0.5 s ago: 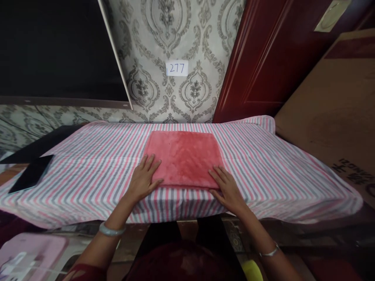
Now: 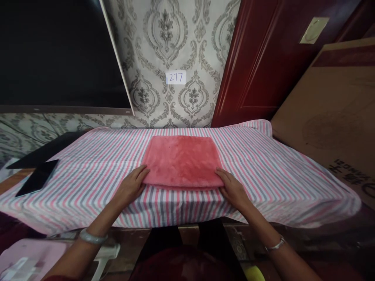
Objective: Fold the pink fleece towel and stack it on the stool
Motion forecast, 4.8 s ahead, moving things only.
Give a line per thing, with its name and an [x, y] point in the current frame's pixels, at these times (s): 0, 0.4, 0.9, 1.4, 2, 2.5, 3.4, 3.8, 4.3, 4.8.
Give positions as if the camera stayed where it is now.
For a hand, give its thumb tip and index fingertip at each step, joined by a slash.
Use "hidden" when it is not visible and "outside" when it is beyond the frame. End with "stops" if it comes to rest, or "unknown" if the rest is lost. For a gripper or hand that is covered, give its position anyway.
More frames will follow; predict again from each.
pink fleece towel: [183, 160] [188, 135] [185, 153] [185, 155] [186, 159] stops
left hand: [141, 181]/[149, 169] [135, 128]/[136, 118] [154, 120]/[152, 121] [155, 137]/[158, 140] [157, 151]/[154, 144] [178, 148]/[175, 140] [183, 149]/[179, 142] [170, 140]/[166, 138] [169, 141]/[166, 140] [169, 140]/[165, 137]
right hand: [224, 185]/[214, 171] [239, 132]/[236, 124] [219, 122]/[216, 127] [213, 141]/[212, 140] [214, 149]/[214, 146] [200, 146]/[202, 139] [190, 147]/[192, 141] [198, 140]/[199, 139] stops

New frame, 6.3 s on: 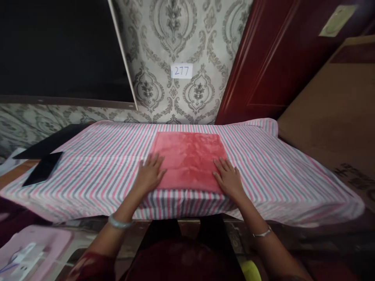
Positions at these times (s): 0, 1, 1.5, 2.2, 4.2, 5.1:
left hand: [166, 169]/[164, 158] [152, 163]/[149, 169] [153, 179]/[149, 179] [148, 160]/[147, 167] [161, 132]/[159, 135] [154, 157]/[150, 164]
right hand: [214, 171]/[214, 161] [231, 172]/[231, 175] [228, 182]/[232, 187] [236, 165]/[233, 172] [217, 136]/[216, 140] [228, 156]/[227, 164]

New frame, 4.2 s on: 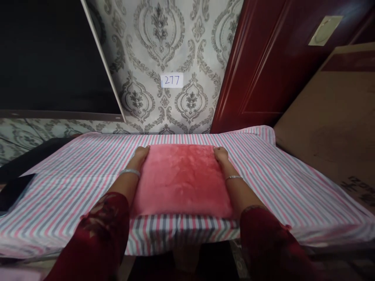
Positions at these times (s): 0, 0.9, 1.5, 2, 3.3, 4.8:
left hand: [152, 145]/[150, 149] [140, 180]/[137, 187] [131, 196]/[124, 206] [126, 190]/[128, 199] [168, 173]/[163, 161] [164, 154]/[160, 148]
right hand: [213, 148]/[212, 152] [226, 174]/[225, 182] [234, 198]/[234, 203] [236, 195]/[232, 199] [198, 175]/[200, 163] [189, 157]/[191, 151]

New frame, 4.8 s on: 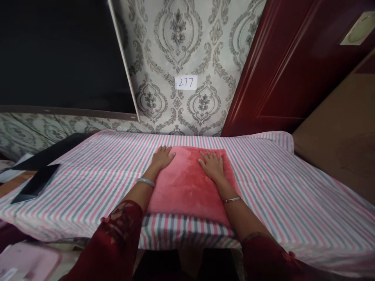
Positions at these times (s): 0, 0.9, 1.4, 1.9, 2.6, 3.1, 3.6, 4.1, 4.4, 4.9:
left hand: [174, 153]/[170, 147] [172, 151]/[169, 146] [196, 186]/[193, 170] [195, 185]/[192, 170] [187, 186]/[183, 169] [187, 185]/[183, 169] [203, 176]/[204, 163] [178, 150]/[176, 147] [178, 150]/[176, 145] [190, 177]/[182, 161]
right hand: [199, 159]/[201, 152] [213, 156]/[215, 151] [200, 174]/[194, 164] [221, 157]/[222, 152] [199, 157]/[199, 150] [206, 152]/[208, 146] [195, 173]/[195, 161] [194, 173]/[195, 162] [194, 172]/[195, 162] [188, 170]/[184, 160]

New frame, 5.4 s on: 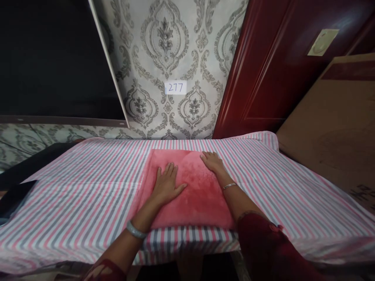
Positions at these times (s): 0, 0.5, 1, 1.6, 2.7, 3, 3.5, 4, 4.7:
left hand: [186, 184]/[177, 168] [186, 184]/[177, 167] [185, 182]/[177, 166] [187, 187]/[182, 169] [204, 218]/[200, 191] [199, 213]/[196, 190] [166, 191]/[164, 176] [197, 192]/[198, 176] [169, 162]/[165, 155]
right hand: [202, 156]/[203, 153] [203, 155]/[204, 148] [208, 176]/[207, 165] [205, 183]/[203, 169] [217, 189]/[213, 176] [204, 197]/[199, 184] [204, 197]/[199, 184] [205, 181]/[200, 168] [202, 184]/[199, 172]

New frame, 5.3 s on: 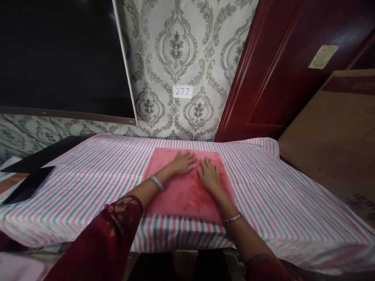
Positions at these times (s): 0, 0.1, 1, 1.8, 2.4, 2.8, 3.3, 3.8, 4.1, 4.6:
left hand: [195, 166]/[197, 159] [196, 167]/[198, 160] [183, 157]/[179, 148] [187, 178]/[183, 164] [187, 177]/[183, 164] [186, 175]/[184, 162] [186, 194]/[186, 178] [187, 193]/[186, 177] [184, 199]/[182, 180] [182, 202]/[181, 184]
right hand: [200, 169]/[201, 160] [199, 170]/[200, 162] [199, 171]/[200, 162] [195, 162]/[195, 154] [204, 156]/[206, 151] [187, 189]/[187, 174] [207, 177]/[208, 167] [211, 176]/[212, 166] [188, 202]/[186, 184] [214, 196]/[214, 182]

